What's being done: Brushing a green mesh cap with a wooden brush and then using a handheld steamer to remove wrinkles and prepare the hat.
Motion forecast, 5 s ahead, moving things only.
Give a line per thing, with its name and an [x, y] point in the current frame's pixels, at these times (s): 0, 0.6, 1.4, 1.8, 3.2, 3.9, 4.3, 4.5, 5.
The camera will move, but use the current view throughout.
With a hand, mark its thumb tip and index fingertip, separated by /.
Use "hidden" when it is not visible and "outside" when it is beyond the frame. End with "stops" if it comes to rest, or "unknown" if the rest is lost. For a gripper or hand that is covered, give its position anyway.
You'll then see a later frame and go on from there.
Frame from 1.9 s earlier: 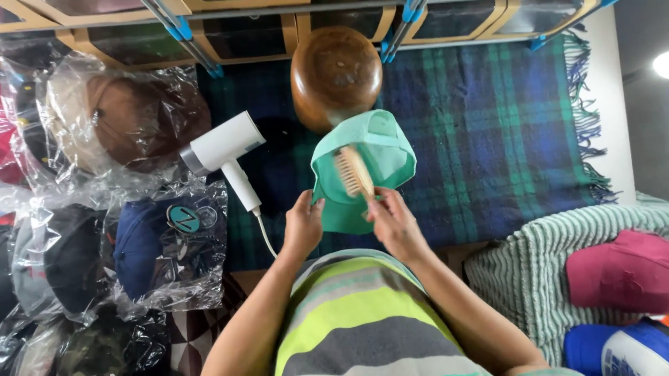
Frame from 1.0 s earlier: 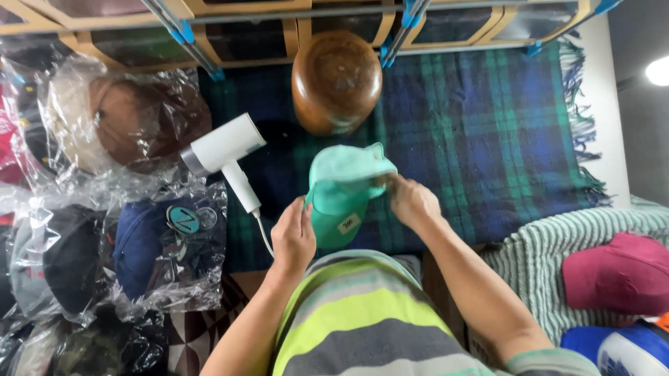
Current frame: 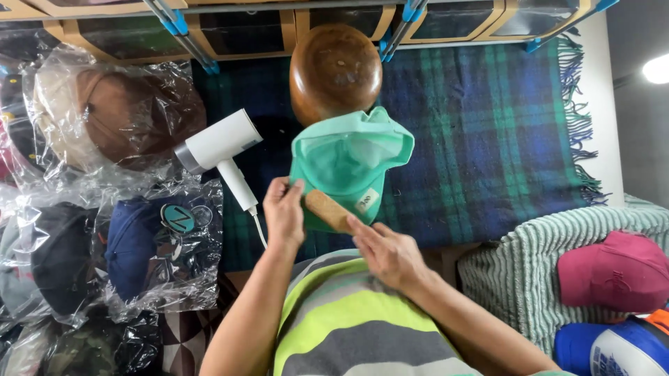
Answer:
green mesh cap: [347, 165] [318, 183] [338, 172] [348, 182] [339, 94] [339, 98] [342, 131] [344, 160] [345, 167]
wooden brush: [332, 212] [390, 193] [424, 158] stops
left hand: [299, 183]/[297, 181] [272, 192]/[275, 192] [334, 234]/[337, 225] [291, 168]/[286, 134] [292, 62]/[304, 39] [284, 61]/[294, 54] [283, 97]/[292, 89] [286, 128]/[296, 118] [297, 112]/[304, 99]
right hand: [359, 241]/[349, 222] [407, 223]/[410, 195] [375, 144]/[373, 130] [387, 174]/[363, 149] [376, 38]/[372, 28] [383, 45]/[376, 51] [388, 81]/[379, 79] [390, 113]/[381, 108] [386, 110]/[377, 95]

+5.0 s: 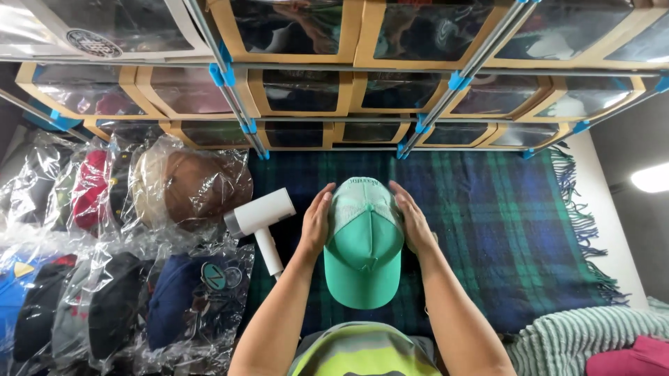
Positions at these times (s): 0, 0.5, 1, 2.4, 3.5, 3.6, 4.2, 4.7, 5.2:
wooden brush: [435, 240] [435, 240] [435, 240] [435, 240] [399, 188] [373, 204] [390, 191] [414, 224] [382, 229]
left hand: [327, 193]/[334, 183] [322, 202]/[326, 206] [327, 261]/[329, 259] [352, 210]/[343, 193] [349, 200]/[343, 186] stops
right hand: [399, 196]/[392, 184] [396, 189]/[388, 196] [387, 265]/[387, 257] [433, 275]/[453, 270] [416, 213]/[414, 200] [398, 225]/[393, 211] [406, 198]/[401, 197] [425, 252]/[424, 236] [398, 263]/[398, 245]

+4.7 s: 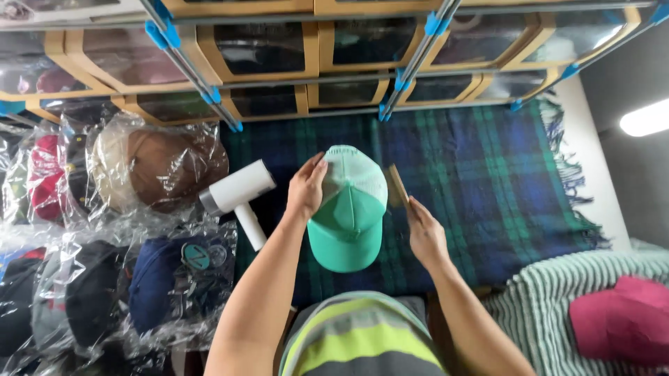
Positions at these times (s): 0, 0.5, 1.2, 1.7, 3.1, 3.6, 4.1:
wooden brush: [399, 188] [366, 196] [387, 198] [369, 162] [380, 166] [402, 197] [370, 252]
right hand: [411, 216]/[410, 199] [383, 228]/[382, 210] [396, 227]/[394, 220] [392, 187]/[387, 179] [383, 173]/[392, 195] [412, 226]/[410, 215] [384, 268]/[387, 257]

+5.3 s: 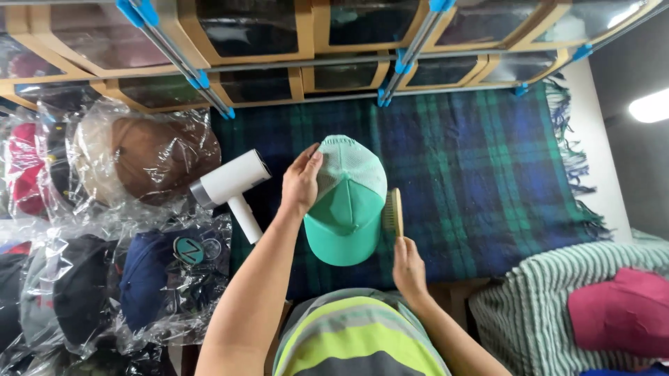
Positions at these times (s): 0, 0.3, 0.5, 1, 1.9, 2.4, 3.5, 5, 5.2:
wooden brush: [395, 217] [373, 168] [392, 181] [324, 160] [309, 149] [289, 184] [329, 158] [338, 197] [295, 215]
left hand: [319, 150]/[319, 143] [319, 151]/[320, 145] [319, 149]/[322, 144] [333, 188]/[330, 178] [300, 147]/[291, 162] [278, 189]/[282, 190] [314, 176]/[317, 164] [332, 225]/[319, 206] [297, 235]/[283, 222]
right hand: [401, 240]/[397, 239] [390, 198]/[388, 198] [403, 191]/[401, 200] [333, 211]/[334, 197] [363, 169]/[368, 165] [360, 155]/[357, 152] [369, 134]/[373, 144] [357, 136]/[353, 138] [358, 138]/[355, 140]

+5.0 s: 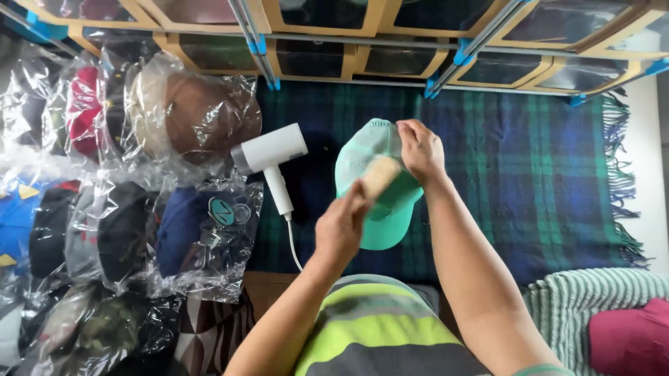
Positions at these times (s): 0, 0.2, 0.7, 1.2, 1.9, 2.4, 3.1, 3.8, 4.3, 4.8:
green mesh cap: [378, 188] [376, 184] [375, 187] [374, 183] [376, 180] [377, 185] [378, 186] [378, 184] [377, 185] [386, 173]
wooden brush: [377, 180] [329, 192] [373, 178] [336, 205] [369, 220] [349, 167] [375, 164] [341, 136] [321, 168] [342, 170]
left hand: [367, 206]/[357, 185] [328, 211]/[316, 196] [364, 199]/[355, 199] [321, 207]/[316, 193] [345, 219]/[338, 220] [340, 189]/[332, 189] [366, 182]/[353, 186] [329, 123]/[324, 135] [310, 181]/[318, 198] [347, 193]/[346, 203]
right hand: [404, 123]/[397, 125] [404, 126]/[399, 127] [399, 125]/[395, 126] [402, 124]/[398, 128] [401, 125]/[396, 126] [404, 123]/[399, 124] [405, 128]/[400, 128] [409, 125]/[406, 133] [410, 125]/[405, 132] [358, 226]/[356, 193]

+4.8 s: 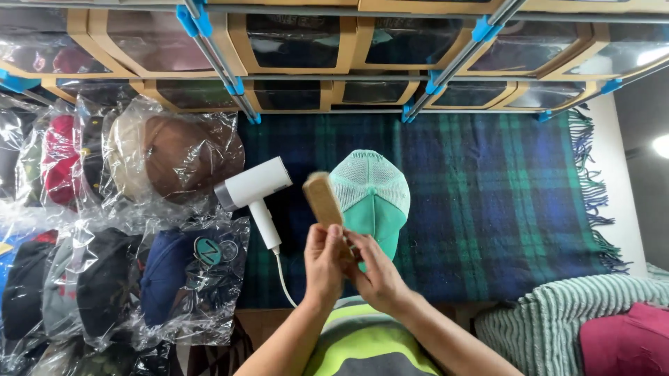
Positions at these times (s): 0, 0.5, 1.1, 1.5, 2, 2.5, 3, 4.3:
wooden brush: [326, 207] [360, 209] [407, 187] [416, 216] [340, 262] [423, 253] [431, 238] [430, 219]
left hand: [333, 229]/[333, 239] [327, 214]/[328, 198] [332, 208]/[326, 183] [327, 237]/[327, 229] [307, 238]/[333, 243] [328, 250]/[330, 252] [327, 250]/[332, 251] [325, 244]/[323, 242]
right hand: [346, 262]/[342, 230] [386, 236]/[379, 217] [417, 200]/[418, 192] [422, 240]/[428, 238] [359, 275]/[358, 264] [435, 271]/[441, 260] [440, 256]/[446, 265] [424, 228]/[431, 218]

